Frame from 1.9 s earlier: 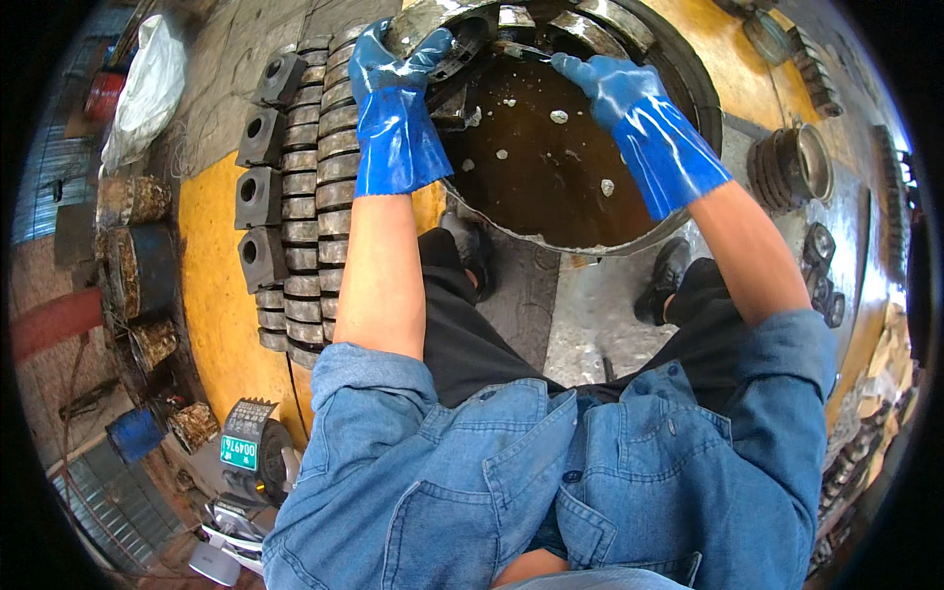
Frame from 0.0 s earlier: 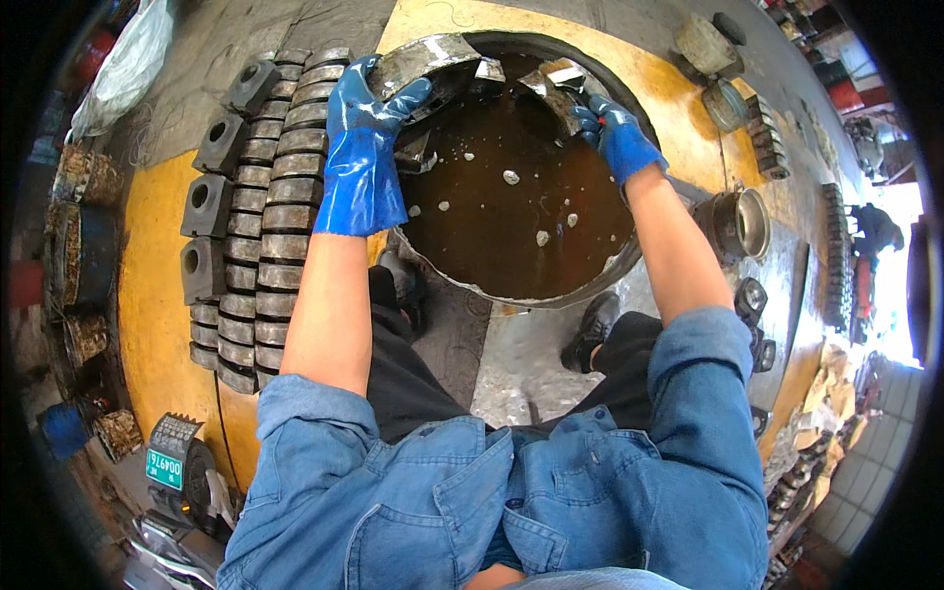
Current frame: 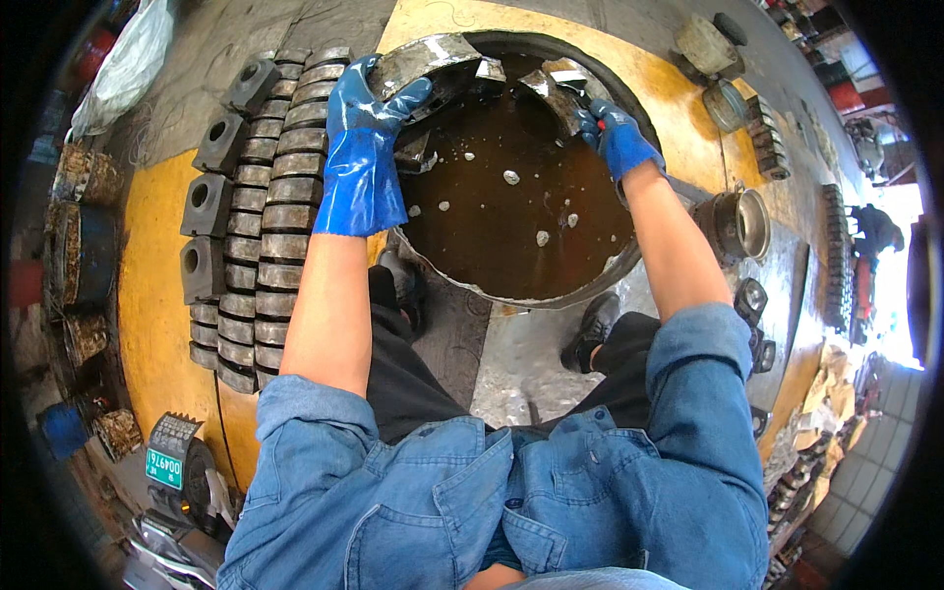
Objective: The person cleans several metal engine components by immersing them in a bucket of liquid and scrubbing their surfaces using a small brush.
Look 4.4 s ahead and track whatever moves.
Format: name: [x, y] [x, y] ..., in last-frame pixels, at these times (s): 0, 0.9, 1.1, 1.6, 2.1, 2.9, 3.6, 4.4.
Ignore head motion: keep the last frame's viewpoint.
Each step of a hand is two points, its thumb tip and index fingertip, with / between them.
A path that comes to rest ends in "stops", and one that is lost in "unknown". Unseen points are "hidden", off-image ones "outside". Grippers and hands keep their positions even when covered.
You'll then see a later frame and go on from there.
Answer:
curved metal block with round bore: [429, 74] [421, 76] [416, 76] [407, 90] [391, 111] [386, 136] [391, 130] [424, 131]
left hand: [427, 80]/[380, 55] [423, 81]/[394, 62] [411, 92]/[366, 69] [415, 86]/[372, 62] [332, 117]/[365, 112] [328, 119]/[364, 106] [370, 105]/[390, 90] [363, 111]/[394, 99]
right hand: [594, 101]/[586, 99] [596, 131]/[605, 130] [579, 90]/[603, 74] [441, 81]/[413, 45] [414, 67]/[406, 54] [419, 94]/[399, 64] [430, 112]/[356, 82] [400, 121]/[371, 102]

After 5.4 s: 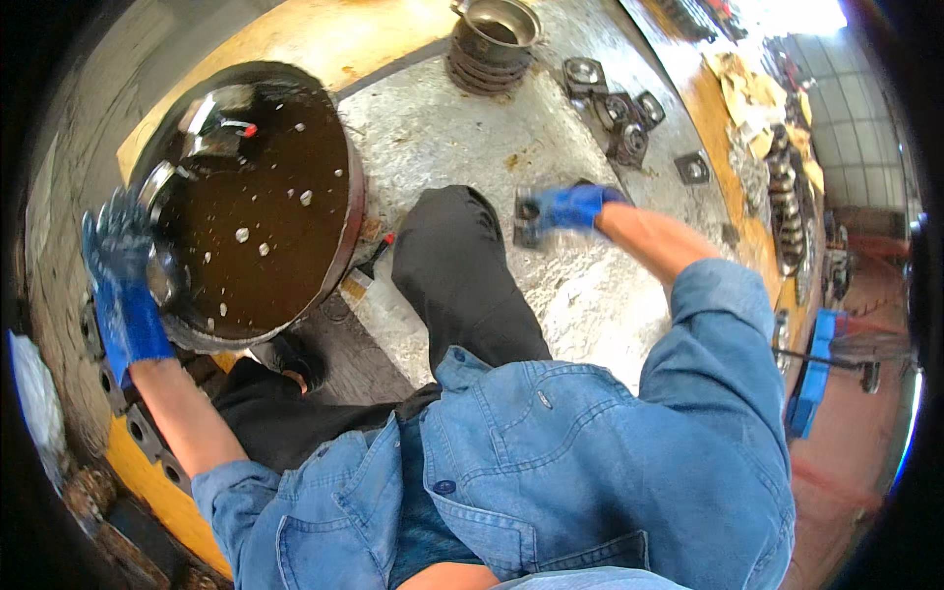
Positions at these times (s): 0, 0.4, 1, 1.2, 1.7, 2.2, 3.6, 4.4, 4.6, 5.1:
curved metal block with round bore: [537, 217] [552, 348] [636, 199] [645, 177] [638, 179] stops
curved metal block with round bore: [162, 276] [162, 276] [162, 276] [162, 276] [162, 276] [162, 276] [159, 256] [228, 230] [229, 223] [246, 215]
left hand: [89, 219]/[106, 202] [108, 289]/[106, 271] [82, 319]/[78, 306] [73, 330]/[69, 318] [126, 280]/[120, 261] [141, 290]/[141, 277] [182, 248]/[168, 245] [255, 250]/[206, 230] [256, 247]/[216, 219] [257, 232]/[232, 218]
right hand: [518, 230]/[514, 222] [534, 347]/[525, 350] [639, 190]/[638, 186] [609, 181]/[622, 165] [525, 57]/[537, 35] [245, 213]/[237, 183] [298, 235]/[292, 218] [296, 224]/[295, 205] [298, 216]/[297, 199] [301, 216]/[297, 201]

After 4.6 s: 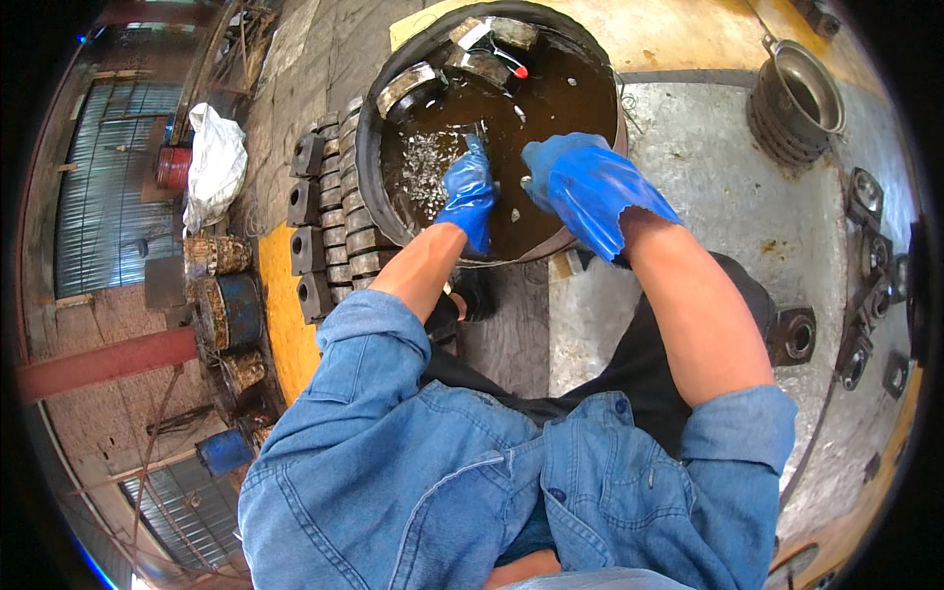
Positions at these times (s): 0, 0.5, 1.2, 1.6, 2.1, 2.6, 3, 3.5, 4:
small brush with red-tipped handle: [493, 47] [493, 47] [493, 47] [493, 47] [493, 47] [491, 48] [508, 79] [479, 165] [493, 133]
curved metal block with round bore: [478, 143] [499, 143] [519, 135] [493, 140] hidden hidden hidden hidden hidden
left hand: [495, 177]/[466, 132] [503, 164]/[485, 138] [516, 142]/[514, 136] [485, 109]/[501, 116] [485, 94]/[484, 82] [508, 76]/[511, 60] [504, 118]/[524, 131] [485, 178]/[485, 177] [416, 111]/[397, 67]
right hand: [537, 183]/[546, 165] [540, 184]/[545, 166] [551, 170]/[554, 150] [544, 164]/[547, 148] [541, 169]/[542, 148] [547, 163]/[550, 142] [546, 128]/[509, 88] [501, 178]/[490, 159] [491, 144]/[491, 127]

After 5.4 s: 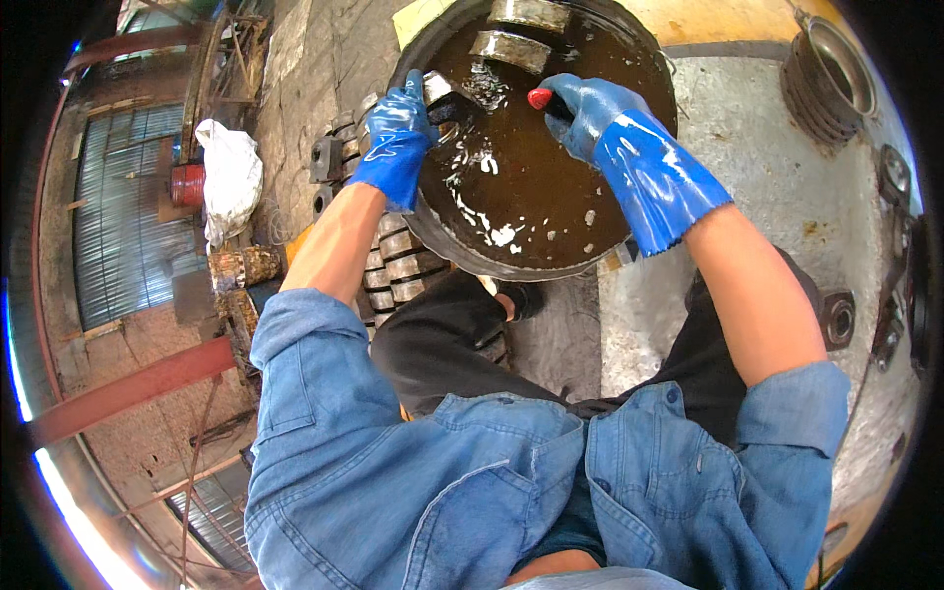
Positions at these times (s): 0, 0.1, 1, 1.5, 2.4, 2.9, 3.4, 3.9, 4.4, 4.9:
small brush with red-tipped handle: [555, 103] [557, 105] [561, 176] [569, 161] [556, 166] [573, 121] [533, 149] [485, 161] [481, 167] [488, 177]
curved metal block with round bore: [447, 100] [457, 123] [487, 150] [487, 154] [444, 155] [457, 143] [469, 161] [477, 166] [456, 159] [463, 160]
left hand: [434, 128]/[413, 77] [435, 132]/[412, 80] [501, 164]/[468, 107] [503, 164]/[461, 106] [480, 148]/[462, 137] [487, 142]/[480, 122] [468, 173]/[474, 121] [462, 167]/[482, 123] [437, 163]/[422, 132] [417, 164]/[440, 144]
right hand: [557, 120]/[547, 92] [558, 119]/[550, 91] [547, 159]/[536, 150] [567, 150]/[551, 138] [574, 162]/[556, 153] [579, 122]/[564, 108] [555, 134]/[531, 115] [517, 168]/[508, 148] [512, 177]/[510, 157] [524, 186]/[513, 156]

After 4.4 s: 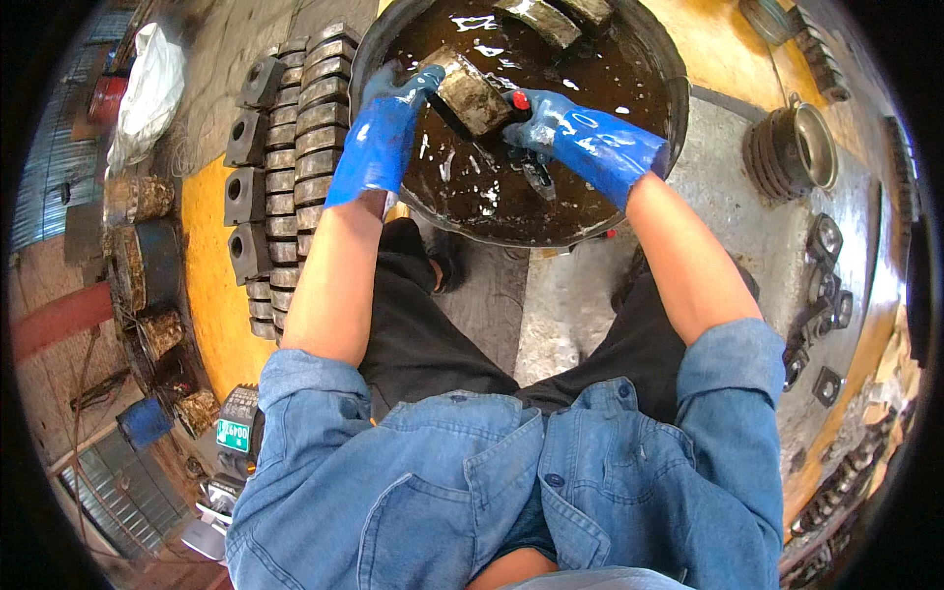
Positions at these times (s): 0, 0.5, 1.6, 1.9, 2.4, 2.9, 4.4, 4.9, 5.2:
small brush with red-tipped handle: [518, 106] [524, 123] [562, 142] [557, 142] [554, 137] [575, 103] [625, 72] [594, 59] [588, 78]
curved metal block with round bore: [534, 174] hidden hidden hidden hidden hidden [561, 123] [539, 124] [537, 118]
curved metal block with round bore: [466, 94] [473, 99] [411, 105] [434, 113] [429, 128] [436, 116] stops
left hand: [432, 95]/[421, 59] [404, 91]/[437, 78] [371, 81]/[383, 94] [402, 90]/[415, 101] [419, 115]/[417, 110] [546, 178]/[535, 141] [570, 104]/[556, 112] [503, 81]/[519, 87] [472, 100]/[493, 98]
right hand: [504, 136]/[501, 116] [516, 147]/[508, 115] [566, 150]/[550, 127] [559, 149]/[545, 129] [557, 145]/[544, 128] [576, 116]/[561, 83] [613, 81]/[607, 53] [598, 35]/[593, 20] [581, 55]/[576, 57]

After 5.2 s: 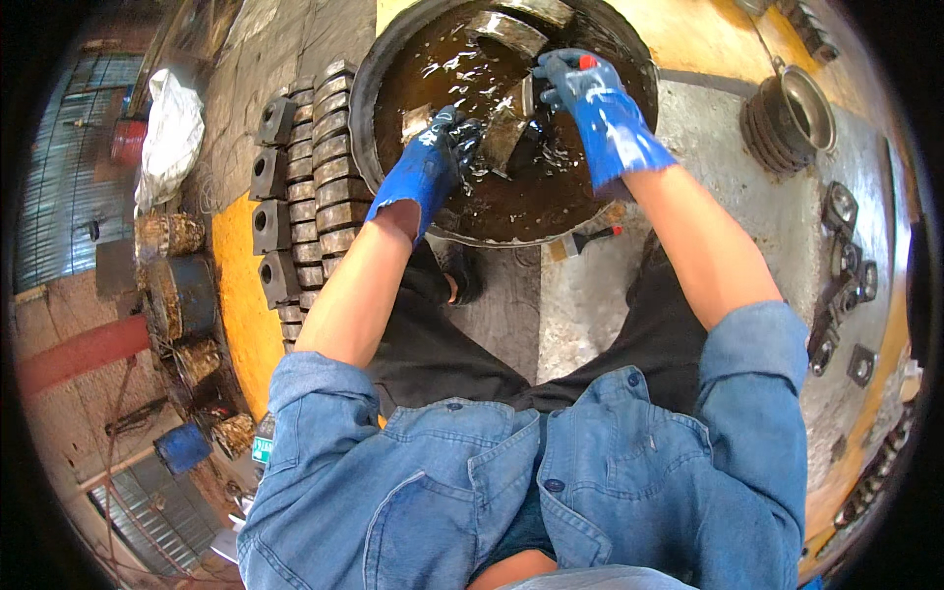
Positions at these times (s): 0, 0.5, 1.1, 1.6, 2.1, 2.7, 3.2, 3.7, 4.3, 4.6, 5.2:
small brush with red-tipped handle: [555, 80] [514, 158] [581, 103] [528, 184] [568, 116] [579, 109] [561, 156] [574, 133] [566, 118] [559, 124] [567, 118]
curved metal block with round bore: [509, 125] [509, 122] [512, 129] [513, 127] [515, 130] [516, 130] [521, 120] [518, 134] [516, 147] stops
left hand: [453, 118]/[475, 113] [450, 123]/[463, 111] [477, 122]/[489, 114] [479, 124]/[484, 116] [483, 127]/[492, 115] [510, 127]/[512, 120] [536, 140]/[509, 122] [546, 145]/[551, 152] [514, 153]/[526, 158] [520, 151]/[524, 154] [518, 161]/[518, 160]
right hand: [542, 60]/[541, 62] [509, 143]/[500, 138] [590, 81]/[584, 84] [528, 172]/[524, 168] [578, 91]/[571, 92] [580, 91]/[574, 89] [561, 136]/[551, 142] [588, 103]/[574, 104] [566, 97]/[563, 96] [561, 105]/[556, 105] [591, 93]/[580, 95]

